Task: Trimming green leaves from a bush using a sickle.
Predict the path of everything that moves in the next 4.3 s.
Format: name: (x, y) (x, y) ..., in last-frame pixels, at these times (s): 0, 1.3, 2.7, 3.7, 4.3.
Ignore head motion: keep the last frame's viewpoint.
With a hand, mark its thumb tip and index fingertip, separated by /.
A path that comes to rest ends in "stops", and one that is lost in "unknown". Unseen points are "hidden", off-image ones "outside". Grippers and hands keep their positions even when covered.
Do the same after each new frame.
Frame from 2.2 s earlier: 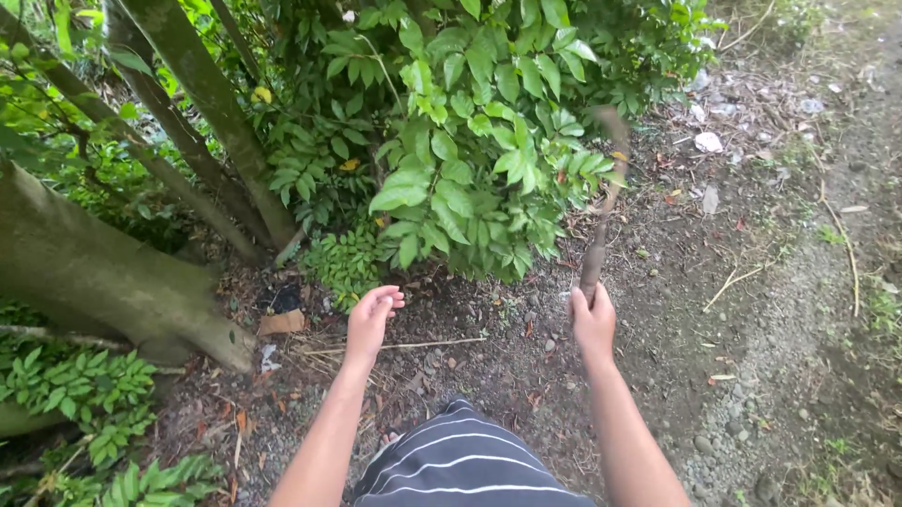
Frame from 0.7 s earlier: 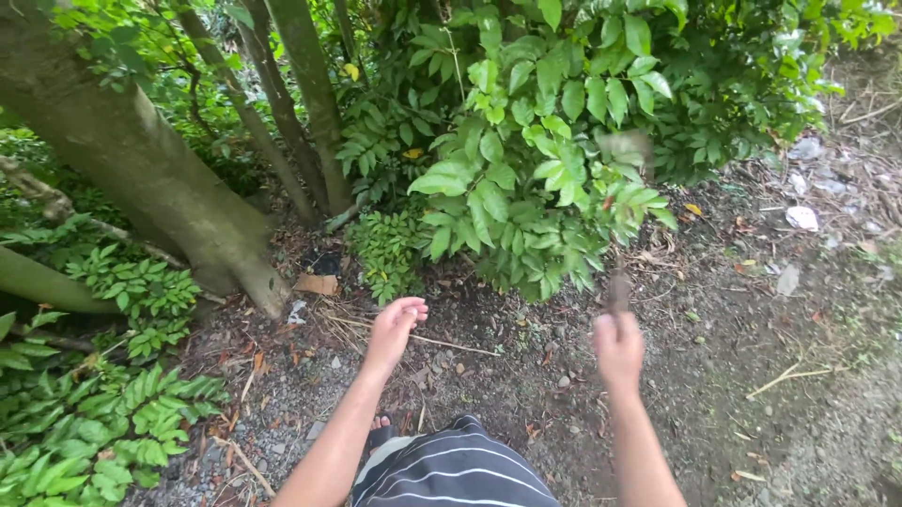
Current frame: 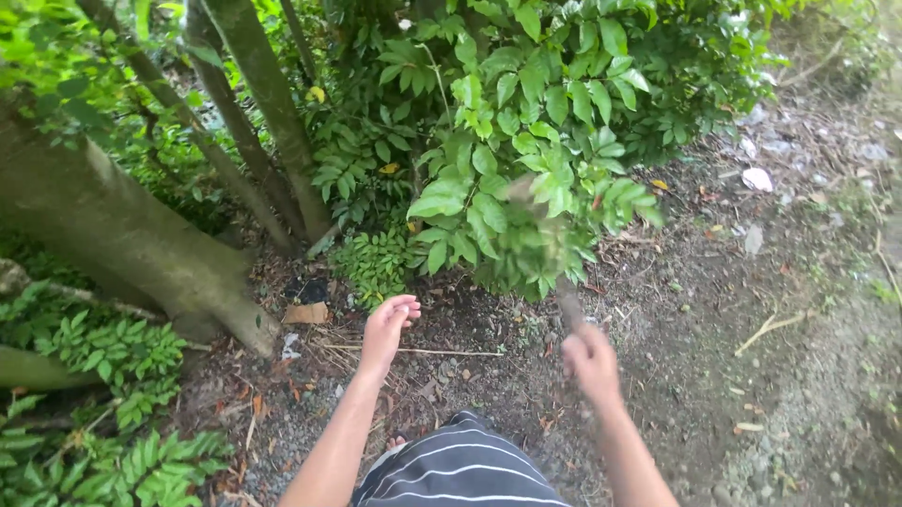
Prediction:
rusty curved sickle with wooden handle: (558, 261) (437, 354) (490, 340) (528, 284) (501, 355)
left hand: (405, 309)/(414, 299) (388, 307)/(400, 302) (424, 323)/(433, 313) (435, 346)/(439, 332) (455, 337)/(461, 325)
right hand: (567, 341)/(568, 339) (469, 402)/(470, 406) (518, 387)/(517, 390) (563, 354)/(567, 353) (551, 391)/(552, 394)

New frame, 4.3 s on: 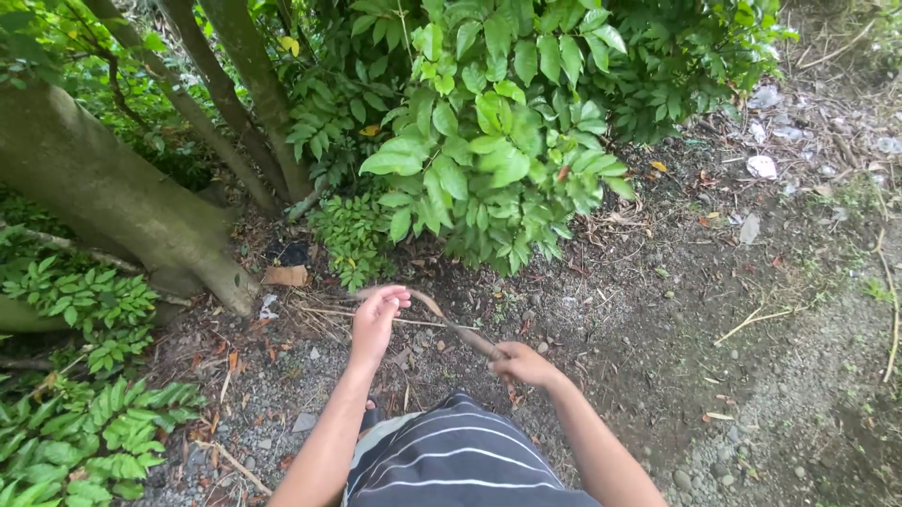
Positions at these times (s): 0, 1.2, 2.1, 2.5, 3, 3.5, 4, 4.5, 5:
rusty curved sickle with wooden handle: (447, 323) (617, 258) (522, 256) (554, 296) (462, 329) (633, 219) (497, 254) (469, 317) (595, 229)
left hand: (396, 301)/(405, 289) (355, 262)/(367, 255) (355, 257)/(367, 251) (366, 258)/(378, 252) (390, 269)/(401, 260) (390, 276)/(399, 265) (375, 290)/(384, 280) (363, 275)/(373, 265) (350, 263)/(363, 255)
right hand: (492, 361)/(494, 364) (563, 298)/(563, 296) (516, 311)/(502, 334) (539, 346)/(539, 344) (494, 376)/(487, 370) (585, 292)/(588, 298) (527, 328)/(528, 329) (500, 351)/(504, 362) (555, 290)/(551, 298)

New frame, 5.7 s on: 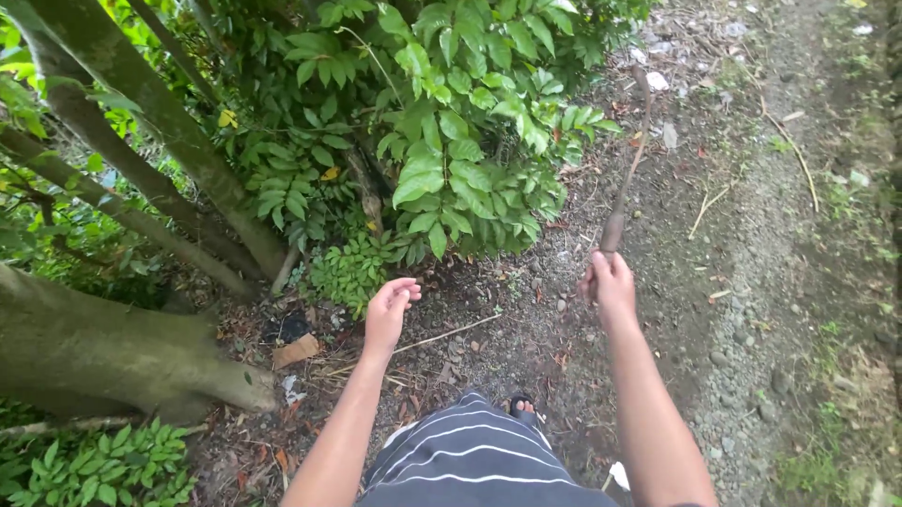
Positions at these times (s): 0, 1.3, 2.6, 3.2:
rusty curved sickle with wooden handle: (629, 176) (507, 258) (501, 309) (561, 195)
left hand: (405, 292)/(413, 282) (402, 299)/(409, 288) (446, 285)/(450, 273) (459, 310)/(461, 299)
right hand: (596, 258)/(589, 259) (549, 326)/(550, 328) (548, 335)/(544, 336) (578, 254)/(580, 267)

